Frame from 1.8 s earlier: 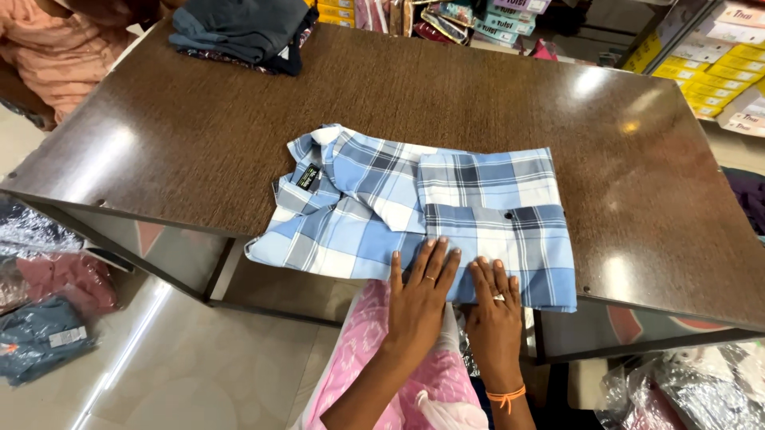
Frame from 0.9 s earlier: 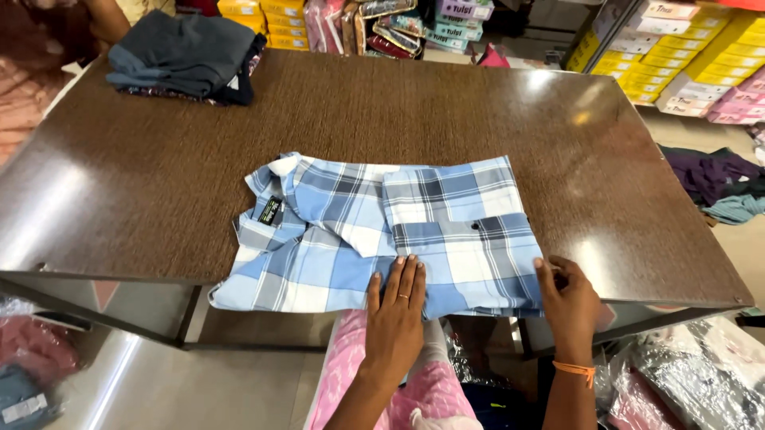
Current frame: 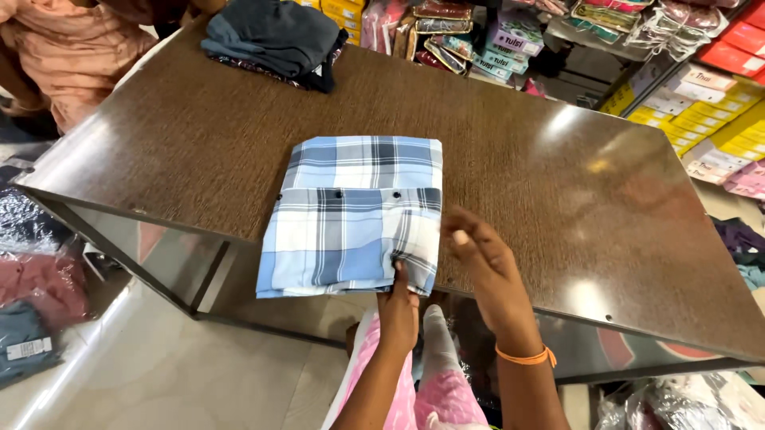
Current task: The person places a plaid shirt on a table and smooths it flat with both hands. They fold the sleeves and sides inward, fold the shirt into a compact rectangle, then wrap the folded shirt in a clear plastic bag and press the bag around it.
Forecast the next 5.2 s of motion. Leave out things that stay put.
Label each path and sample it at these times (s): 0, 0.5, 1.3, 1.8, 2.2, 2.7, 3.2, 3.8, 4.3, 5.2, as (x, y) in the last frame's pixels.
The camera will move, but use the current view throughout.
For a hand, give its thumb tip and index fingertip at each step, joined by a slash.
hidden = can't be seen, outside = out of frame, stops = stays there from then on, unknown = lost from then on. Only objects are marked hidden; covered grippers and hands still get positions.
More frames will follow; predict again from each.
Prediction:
blue plaid shirt: (356, 217) (495, 265) (496, 257) (531, 249) (499, 250) (504, 263) (503, 253) (524, 247) (499, 264) (500, 256)
left hand: (397, 269)/(397, 260) (474, 367)/(506, 362) (412, 292)/(411, 277) (464, 210)/(457, 196) (442, 233)/(434, 188) (464, 206)/(467, 191) (471, 231)/(457, 217) (474, 164)/(468, 151) (465, 213)/(449, 182) (475, 161)/(478, 148)
right hand: (453, 239)/(444, 213) (565, 284)/(569, 274) (553, 276)/(558, 254) (595, 237)/(631, 215) (552, 256)/(572, 235) (569, 257)/(566, 249) (557, 260)/(569, 258) (613, 208)/(633, 199) (520, 275)/(546, 247) (520, 274)/(543, 247)

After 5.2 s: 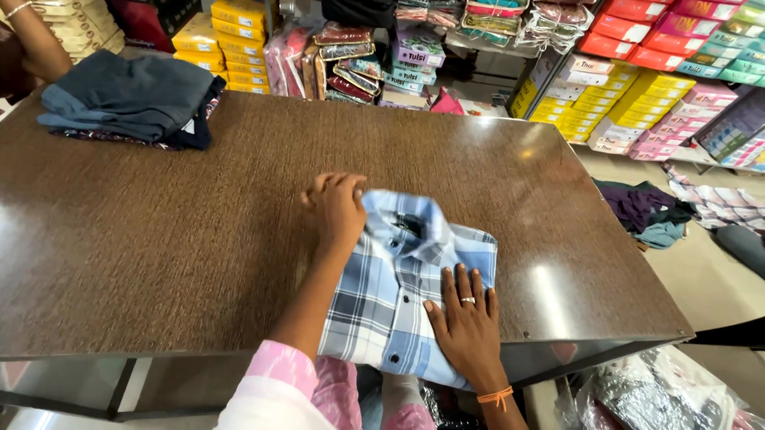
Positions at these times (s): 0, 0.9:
left hand: (365, 193)/(365, 179) (394, 285)/(362, 246)
right hand: (430, 305)/(449, 271) (503, 328)/(518, 305)

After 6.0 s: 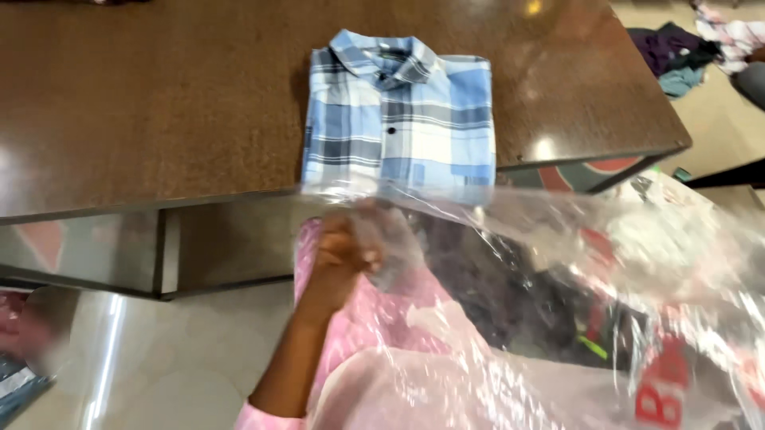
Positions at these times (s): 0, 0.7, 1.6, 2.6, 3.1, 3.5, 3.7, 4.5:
blue plaid shirt: (400, 122) (400, 122) (366, 141) (409, 128) (412, 133) (417, 151) (469, 118) (413, 82)
clear plastic bag with red logo: (562, 311) (228, 170) (220, 161) (162, 147) stops
left hand: (375, 262)/(367, 232) (149, 249)/(106, 264) (210, 249)/(139, 278) (191, 176)/(148, 161) (192, 179)/(150, 164) (186, 178)/(144, 162) stops

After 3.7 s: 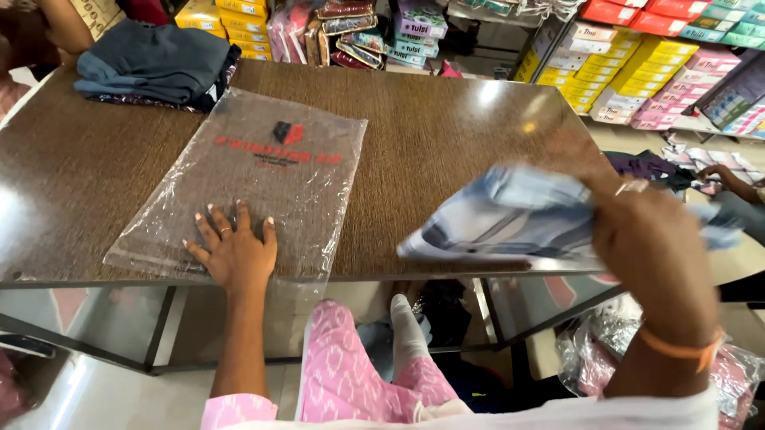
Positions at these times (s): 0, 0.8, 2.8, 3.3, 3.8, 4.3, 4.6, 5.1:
blue plaid shirt: (538, 221) (480, 182) hidden hidden hidden (421, 334) (440, 323) (440, 344)
clear plastic bag with red logo: (249, 193) (249, 193) (374, 205) (361, 200) (404, 204) (386, 199) stops
left hand: (269, 223)/(239, 203) (267, 220)/(238, 202) (359, 249)/(358, 244) (381, 232)/(380, 227) (407, 239)/(407, 232) (392, 253)/(390, 247) (390, 257)/(398, 237) (406, 256)/(419, 242)
right hand: (603, 212)/(580, 187) (494, 149)/(486, 138) unknown

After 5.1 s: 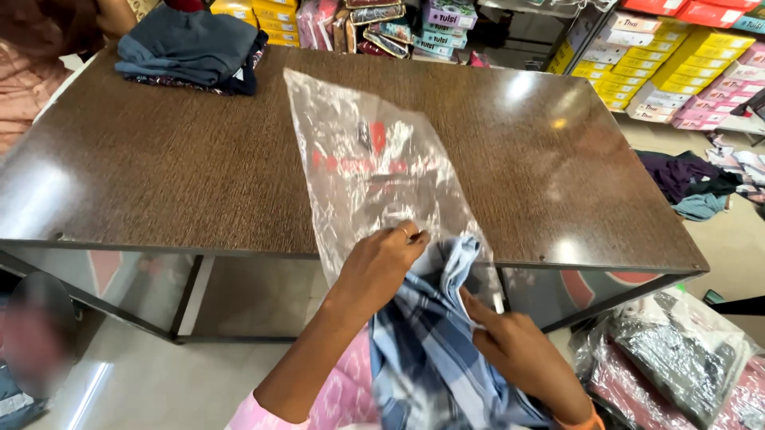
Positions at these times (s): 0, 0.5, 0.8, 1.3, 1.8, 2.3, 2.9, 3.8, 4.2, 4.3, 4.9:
blue plaid shirt: (442, 340) (405, 340) (421, 319) (423, 285) (429, 280) (437, 283) (440, 284) (426, 280) (417, 272) (419, 268) (405, 277)
clear plastic bag with red logo: (385, 191) (393, 167) (410, 148) (409, 180) (409, 180) (409, 180) (409, 180) (401, 178) (390, 177) stops
left hand: (410, 250)/(424, 237) (426, 250)/(435, 231) (389, 252)/(408, 233) (344, 292)/(308, 267) (396, 301)/(387, 284) (348, 290)/(389, 290) (386, 311)/(386, 294) (363, 246)/(368, 235) (345, 323)/(311, 304) (371, 333)/(337, 301) (357, 302)/(366, 298)
right hand: (473, 344)/(457, 295) (442, 328)/(435, 297) (466, 304)/(466, 271) (484, 257)/(481, 231) (439, 270)/(458, 248) (393, 293)/(400, 236) (374, 283)/(378, 261) (354, 281)/(367, 231) (335, 262)/(358, 211) (337, 261)/(359, 210) (413, 334)/(417, 302)

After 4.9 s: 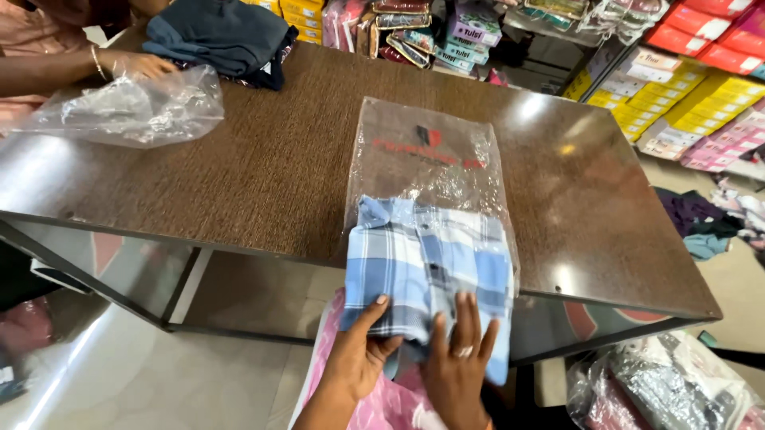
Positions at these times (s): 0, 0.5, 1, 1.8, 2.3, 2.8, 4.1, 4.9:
blue plaid shirt: (428, 281) (449, 264) (417, 273) (413, 277) (424, 241) (418, 251) (420, 229) (414, 155)
clear plastic bag with red logo: (430, 185) (430, 185) (430, 185) (430, 185) (422, 172) (425, 182) (413, 185) (414, 187)
left hand: (379, 302)/(386, 298) (410, 306)/(422, 277) (408, 294)/(399, 264) (398, 322)/(396, 293) (417, 335)/(408, 294) (417, 314)/(414, 290) (405, 314)/(411, 295) (399, 312)/(416, 269)
right hand: (431, 337)/(441, 306) (494, 279)/(490, 256) (437, 332)/(412, 276) (507, 340)/(465, 306) (461, 261)/(472, 249) (467, 280)/(459, 269) (425, 265)/(402, 237) (409, 178)/(394, 155)

